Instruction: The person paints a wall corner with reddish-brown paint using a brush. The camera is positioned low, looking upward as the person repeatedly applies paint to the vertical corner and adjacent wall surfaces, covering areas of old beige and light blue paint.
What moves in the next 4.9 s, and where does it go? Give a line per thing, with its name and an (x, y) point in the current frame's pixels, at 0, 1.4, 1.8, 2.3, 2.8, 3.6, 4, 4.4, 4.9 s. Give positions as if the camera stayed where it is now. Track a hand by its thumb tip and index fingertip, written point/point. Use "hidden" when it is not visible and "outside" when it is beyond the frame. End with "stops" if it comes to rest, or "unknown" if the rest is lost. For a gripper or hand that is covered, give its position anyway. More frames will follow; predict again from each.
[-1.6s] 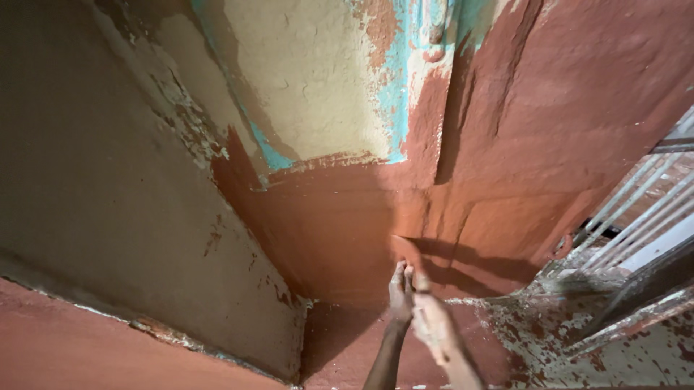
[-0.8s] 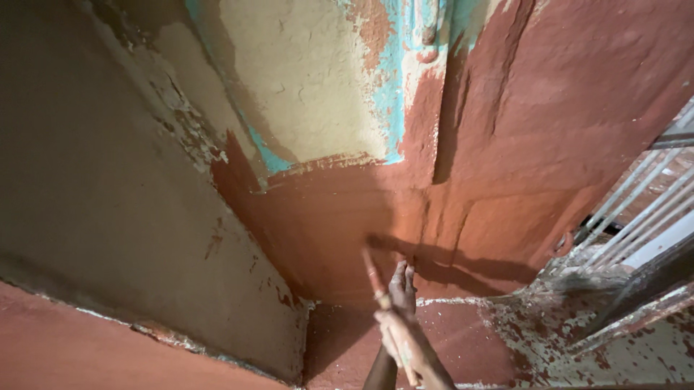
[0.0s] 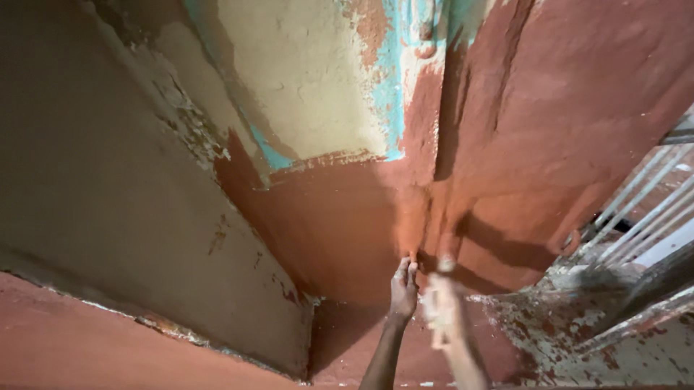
wooden-handled paintbrush: (446, 265) (342, 280) (453, 259) (350, 292) (453, 277) (445, 277) (420, 286) (384, 284) (447, 277)
left hand: (417, 260)/(422, 257) (379, 262)/(385, 253) (379, 256)/(382, 250) (374, 263)/(381, 257) (369, 261)/(378, 259) (383, 257)/(387, 251) (390, 260)/(395, 250) (389, 252)/(391, 242) (388, 252)/(389, 245)
right hand: (434, 279)/(432, 298) (342, 283)/(340, 289) (443, 273)/(442, 276) (346, 311)/(350, 319) (440, 288)/(439, 297) (432, 294)/(432, 303) (404, 294)/(410, 282) (371, 300)/(376, 292) (430, 290)/(436, 274)

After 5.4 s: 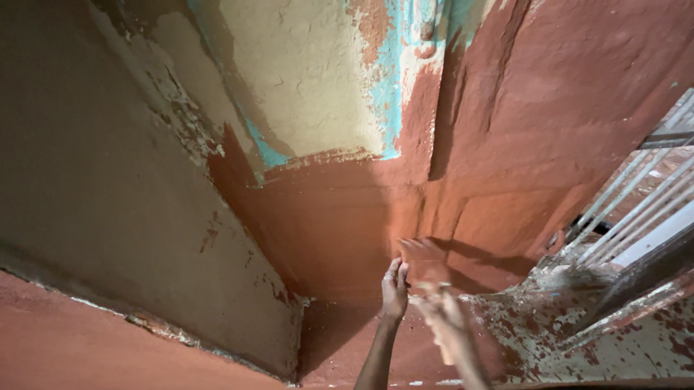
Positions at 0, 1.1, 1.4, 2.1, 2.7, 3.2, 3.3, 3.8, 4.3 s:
wooden-handled paintbrush: (435, 288) (482, 281) (460, 277) (509, 280) (396, 298) (489, 275) (439, 280) (460, 276) (416, 283)
right hand: (419, 300)/(423, 286) (460, 289)/(467, 275) (440, 289)/(446, 275) (481, 283)/(490, 267) (386, 316)/(390, 303) (467, 286)/(475, 274) (422, 292)/(432, 277) (444, 293)/(447, 272) (410, 296)/(412, 283)

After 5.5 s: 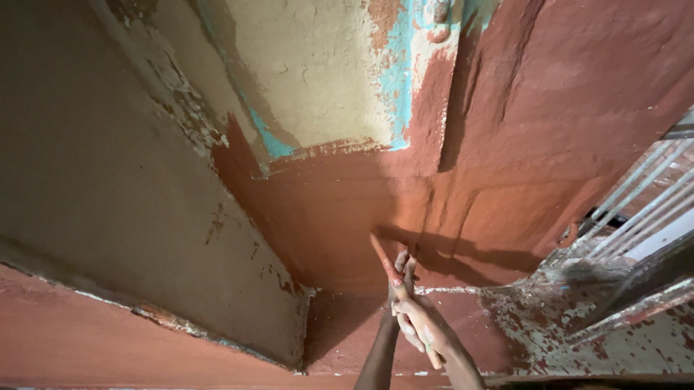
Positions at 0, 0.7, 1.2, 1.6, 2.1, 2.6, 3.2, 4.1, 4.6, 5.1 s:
wooden-handled paintbrush: (400, 290) (436, 274) (457, 270) (497, 271) (425, 282) (449, 271) (479, 268) (463, 264) (404, 278) (461, 272)
left hand: (412, 251)/(402, 241) (417, 252)/(415, 241) (415, 254)/(410, 244) (416, 253)/(419, 247) (414, 252)/(417, 245) (417, 253)/(419, 245) (415, 253)/(417, 246) (412, 255)/(410, 247) (407, 261)/(414, 249) (408, 258)/(407, 249)
right hand: (400, 305)/(397, 315) (436, 288)/(436, 300) (449, 284)/(449, 302) (480, 281)/(477, 289) (422, 295)/(425, 306) (440, 287)/(440, 299) (468, 283)/(468, 297) (460, 269)/(453, 281) (403, 292)/(398, 303) (457, 286)/(449, 292)

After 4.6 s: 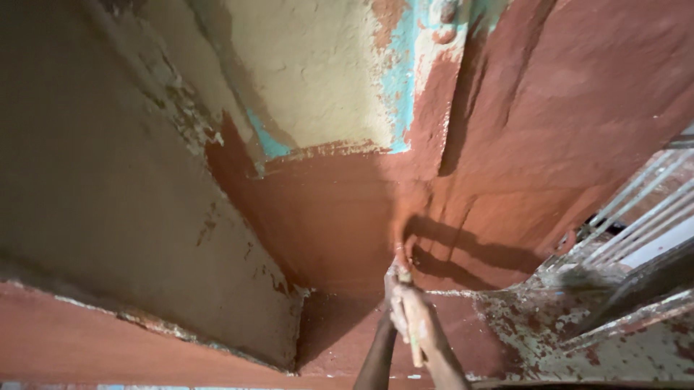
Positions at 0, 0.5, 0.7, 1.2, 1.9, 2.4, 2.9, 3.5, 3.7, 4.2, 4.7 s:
wooden-handled paintbrush: (404, 276) (462, 271) (494, 266) (383, 282) (501, 261) (437, 261) (442, 262) (407, 281) (398, 289) (479, 275) (404, 287)
left hand: (408, 259)/(414, 248) (408, 256)/(407, 248) (408, 256)/(405, 248) (383, 278)/(396, 260) (413, 255)/(413, 248) (417, 250)/(411, 239) (413, 253)/(412, 246) (409, 254)/(408, 235) (397, 258)/(396, 241) (406, 254)/(403, 246) (406, 252)/(407, 246)
right hand: (403, 289)/(399, 301) (458, 284)/(450, 290) (484, 276)/(477, 281) (386, 296)/(380, 302) (475, 269)/(475, 271) (431, 277)/(432, 294) (437, 279)/(438, 289) (399, 297)/(397, 302) (399, 302)/(405, 316) (459, 291)/(458, 294) (403, 300)/(403, 312)

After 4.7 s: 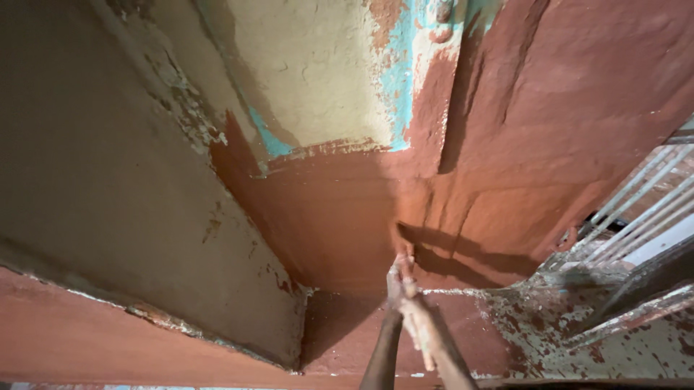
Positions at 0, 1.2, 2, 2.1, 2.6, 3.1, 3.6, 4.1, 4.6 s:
wooden-handled paintbrush: (409, 287) (471, 263) (421, 263) (449, 259) (414, 262) (476, 253) (419, 252) (490, 249) (409, 258)
left hand: (411, 252)/(411, 246) (412, 251)/(412, 244) (411, 256)/(412, 243) (416, 249)/(414, 242) (410, 250)/(418, 243) (418, 245)/(421, 242) (407, 245)/(419, 235) (422, 242)/(424, 237) (415, 256)/(416, 249)
right hand: (408, 299)/(408, 311) (457, 278)/(458, 279) (412, 279)/(410, 287) (437, 270)/(440, 285) (406, 278)/(409, 292) (461, 267)/(465, 282) (408, 268)/(405, 270) (471, 261)/(475, 274) (402, 274)/(401, 276)

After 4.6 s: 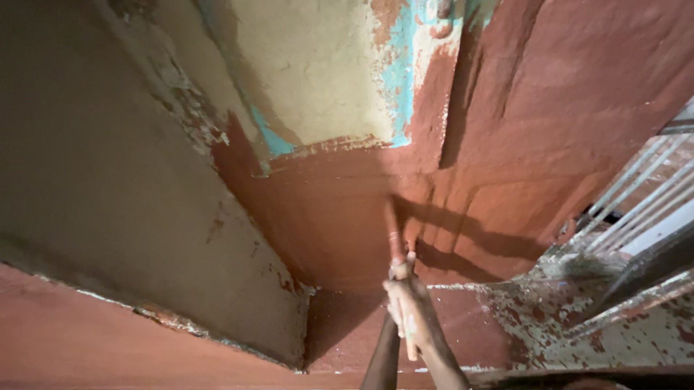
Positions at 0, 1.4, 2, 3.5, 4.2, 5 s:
wooden-handled paintbrush: (399, 268) (460, 276) (383, 298) (478, 273) (452, 271) (402, 280)
left hand: (407, 263)/(408, 256) (407, 255)/(408, 246) (390, 258)/(393, 243) (404, 255)/(403, 247) stops
right hand: (391, 284)/(391, 286) (447, 290)/(450, 305) (387, 307)/(390, 314) (457, 282)/(458, 298) (442, 288)/(442, 294) (398, 295)/(400, 304)

